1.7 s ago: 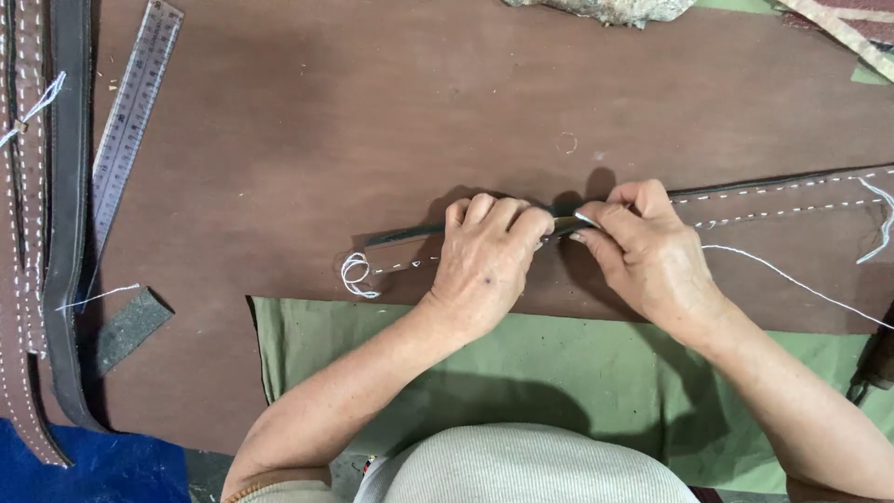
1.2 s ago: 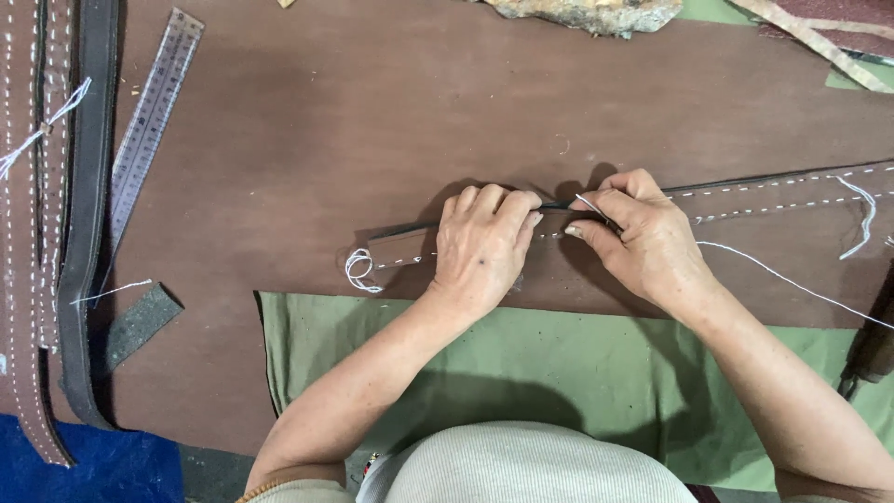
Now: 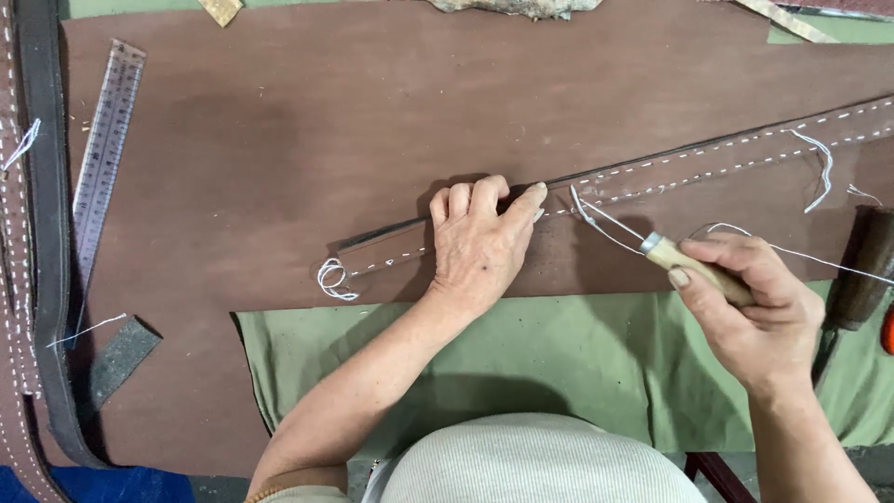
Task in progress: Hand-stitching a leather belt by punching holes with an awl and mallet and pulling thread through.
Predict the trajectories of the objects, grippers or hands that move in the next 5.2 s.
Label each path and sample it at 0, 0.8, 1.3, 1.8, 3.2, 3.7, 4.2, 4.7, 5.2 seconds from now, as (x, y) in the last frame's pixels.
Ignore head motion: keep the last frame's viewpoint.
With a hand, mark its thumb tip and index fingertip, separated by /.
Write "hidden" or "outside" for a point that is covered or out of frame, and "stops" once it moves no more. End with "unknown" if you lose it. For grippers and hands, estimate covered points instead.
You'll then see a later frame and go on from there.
brown leather belt with white stitching: (650, 176) (642, 176) (643, 176) (684, 151) (682, 170) stops
awl with light wooden handle: (673, 258) (650, 236) (640, 218) (523, 204) (571, 175) (582, 178) (588, 182) (590, 191) (599, 172)
dark wooden mallet with metal shank: (855, 286) (855, 286) (855, 286) (855, 286) hidden (726, 246) (670, 207) (665, 199) (781, 158)
left hand: (528, 204)/(538, 191) (528, 206)/(538, 190) (528, 204)/(536, 191) (552, 212)/(542, 155) (572, 193)/(571, 155) (578, 199)/(578, 168) (585, 202)/(579, 163) (587, 203)/(583, 164) (588, 197)/(589, 155)
right hand: (679, 273)/(691, 249) (659, 244)/(664, 228) (647, 239)/(639, 212) (548, 176)/(556, 175) unknown

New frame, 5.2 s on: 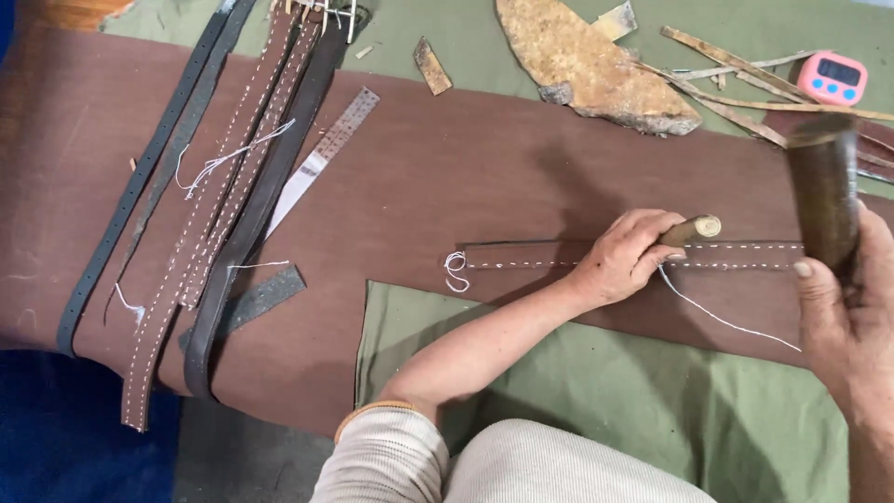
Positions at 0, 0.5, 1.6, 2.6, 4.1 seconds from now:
brown leather belt with white stitching: (740, 256) (740, 256) (683, 261) (692, 260) (691, 257)
awl with light wooden handle: (684, 232) (684, 234) (706, 224) (734, 222) (714, 226)
dark wooden mallet with metal shank: (828, 224) (791, 227) (810, 220) stops
left hand: (673, 249)/(678, 219) (676, 252)/(680, 221) (608, 248)/(633, 240) (635, 254)/(636, 242) (630, 255)/(635, 249)
right hand: (799, 264)/(832, 207) (763, 267)/(774, 217) (684, 223)/(736, 223) (689, 226)/(719, 211) (679, 232)/(688, 228)

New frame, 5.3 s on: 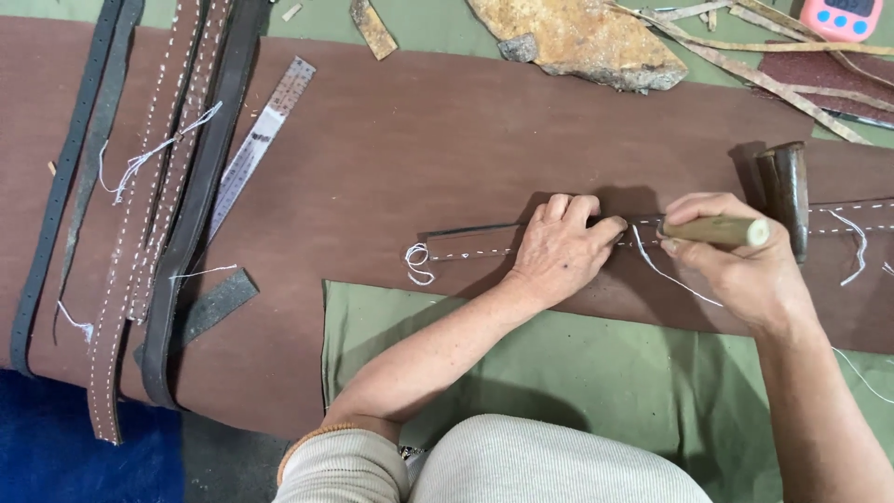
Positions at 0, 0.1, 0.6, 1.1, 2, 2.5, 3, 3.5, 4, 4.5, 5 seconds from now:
brown leather belt with white stitching: (664, 231) (655, 227) (675, 223) (696, 224) (703, 221) (689, 224) (685, 224) (674, 220) (651, 226) (705, 225) (666, 228)
awl with light wooden handle: (703, 231) (681, 249) (696, 264) (668, 274) (680, 277) (693, 230) (705, 264) (680, 227) (667, 228) (654, 268) (700, 227)
left hand: (604, 236)/(617, 226) (609, 233)/(616, 225) (612, 234)/(615, 224) (614, 235)/(618, 220) (613, 232)/(616, 219) (624, 233)/(619, 219) (627, 233)/(619, 219) (629, 233)/(618, 216) (624, 233)/(617, 218) stops
right hand: (663, 247)/(669, 227) (646, 263)/(645, 237) (657, 271)/(653, 258) (649, 275)/(641, 262) (682, 273)/(646, 271) (679, 238)/(702, 219) (732, 274)/(666, 291) (643, 225)/(708, 241) (648, 246)/(661, 224) (648, 270)/(623, 259) (681, 234)/(710, 214)

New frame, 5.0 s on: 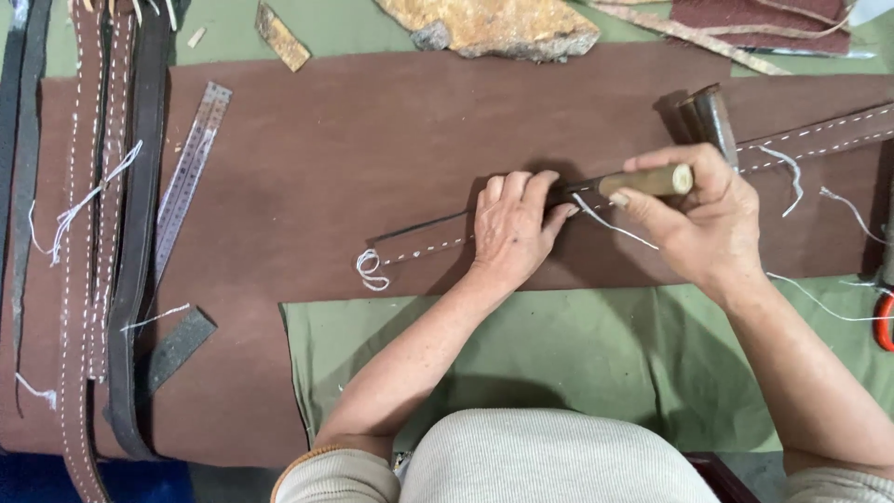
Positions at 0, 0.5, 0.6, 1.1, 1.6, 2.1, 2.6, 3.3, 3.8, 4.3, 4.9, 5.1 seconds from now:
brown leather belt with white stitching: (608, 189) (634, 183) (637, 183) (641, 184) (645, 184) (646, 183) (643, 183) (638, 183) (639, 180) (640, 181) (634, 175) (640, 174)
awl with light wooden handle: (631, 183) (632, 232) (623, 245) (614, 253) (614, 257) (608, 261) (615, 254) (620, 238) (608, 233) (616, 246) (612, 232) (612, 238)
left hand: (569, 205)/(555, 182) (558, 206)/(541, 188) (557, 207)/(541, 193) (557, 211)/(551, 186) (558, 211)/(558, 189) (558, 207)/(560, 200) (558, 210)/(564, 200) (555, 203)/(561, 201) (554, 203)/(560, 203) (551, 214)/(549, 198) (550, 208)/(547, 210) (553, 205)/(550, 207)
right hand: (616, 193)/(639, 169) (631, 254)/(651, 237) (622, 268)/(641, 249) (619, 267)/(619, 236) (615, 272)/(618, 241) (605, 274)/(607, 246) (619, 267)/(618, 240) (621, 253)/(610, 224) (641, 273)/(602, 228) (625, 247)/(614, 236) (609, 238)/(609, 227) (611, 238)/(608, 235)

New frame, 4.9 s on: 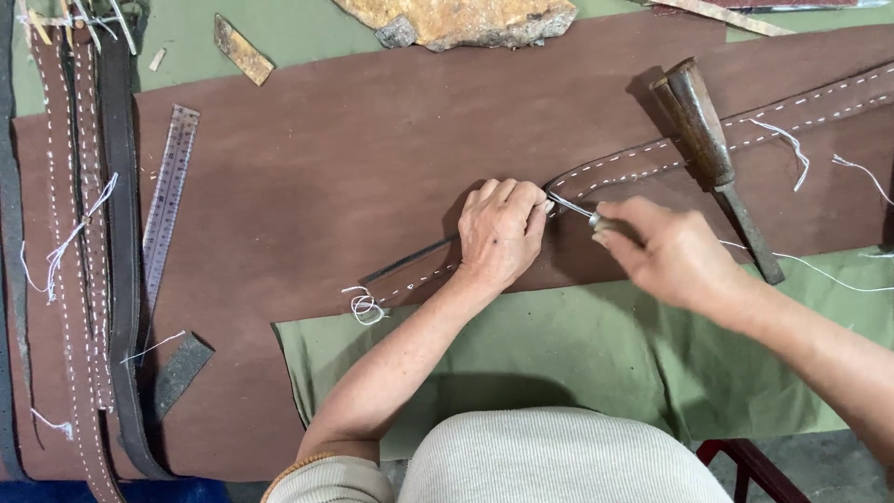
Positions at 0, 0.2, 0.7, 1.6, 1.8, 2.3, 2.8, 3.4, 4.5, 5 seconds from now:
brown leather belt with white stitching: (624, 165) (630, 163) (630, 166) (626, 172) (627, 171) (621, 169) (617, 170) (543, 212) (659, 171) (661, 176)
awl with light wooden handle: (605, 226) (607, 233) (596, 258) (613, 292) (611, 273) (600, 249) (603, 242) (528, 195) (579, 201) (570, 199)
dark wooden mallet with metal shank: (708, 152) (708, 152) (708, 152) (708, 152) (708, 152) (708, 152) (708, 152) (708, 152) (791, 80) outside
left hand: (539, 206)/(535, 208) (541, 204)/(538, 206) (540, 210)/(536, 205) (537, 210)/(534, 202) (530, 213)/(526, 199) (529, 213)/(522, 201) (528, 213)/(522, 201) (519, 216)/(507, 199) (576, 214)/(579, 185) (571, 211)/(577, 192)
right hand: (602, 234)/(602, 222) (604, 233)/(602, 229) (600, 258)/(594, 251) (615, 301)/(617, 277) (611, 283)/(615, 256) (602, 255)/(603, 232) (601, 256)/(602, 231) (537, 182)/(566, 187) (808, 145)/(839, 99) (844, 230)/(871, 114)

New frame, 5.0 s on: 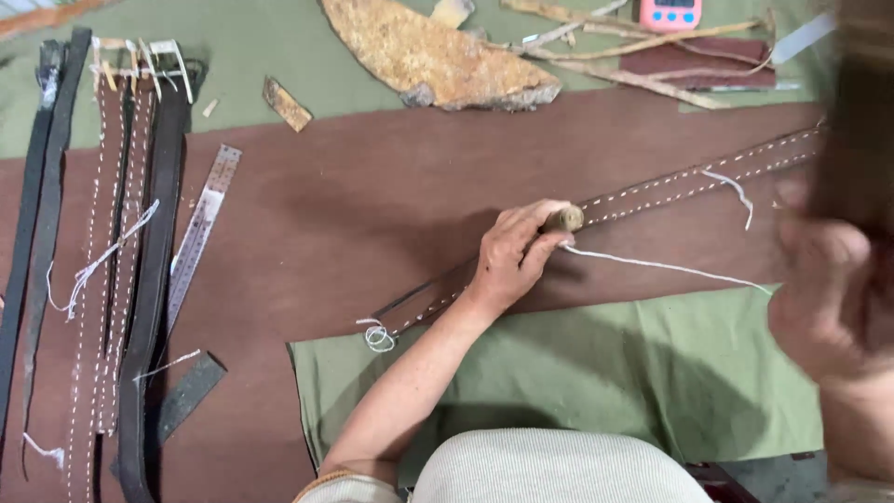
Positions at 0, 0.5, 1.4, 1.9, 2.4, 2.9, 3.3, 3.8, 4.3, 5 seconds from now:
brown leather belt with white stitching: (636, 200) (655, 184) (647, 191) (615, 200) stops
awl with light wooden handle: (563, 219) (565, 219) (553, 223) (584, 264) (581, 269) (576, 275) (584, 273) (565, 278) (564, 273) (568, 287)
dark wooden mallet with metal shank: (859, 154) (608, 211) (686, 195) stops
left hand: (564, 229)/(569, 214) (567, 235)/(559, 215) (561, 233)/(560, 207) (522, 242)/(501, 238) (527, 237)/(520, 231) (530, 245)/(526, 235) (529, 243)/(525, 235) stops
right hand: (764, 217)/(771, 140) (632, 257)/(635, 189) (590, 248)/(562, 201) (595, 292)/(609, 283) (582, 268)/(574, 273) (571, 280)/(567, 265) (574, 282)/(577, 258) (566, 272)/(565, 275) (562, 274)/(557, 267) (570, 281)/(566, 286)

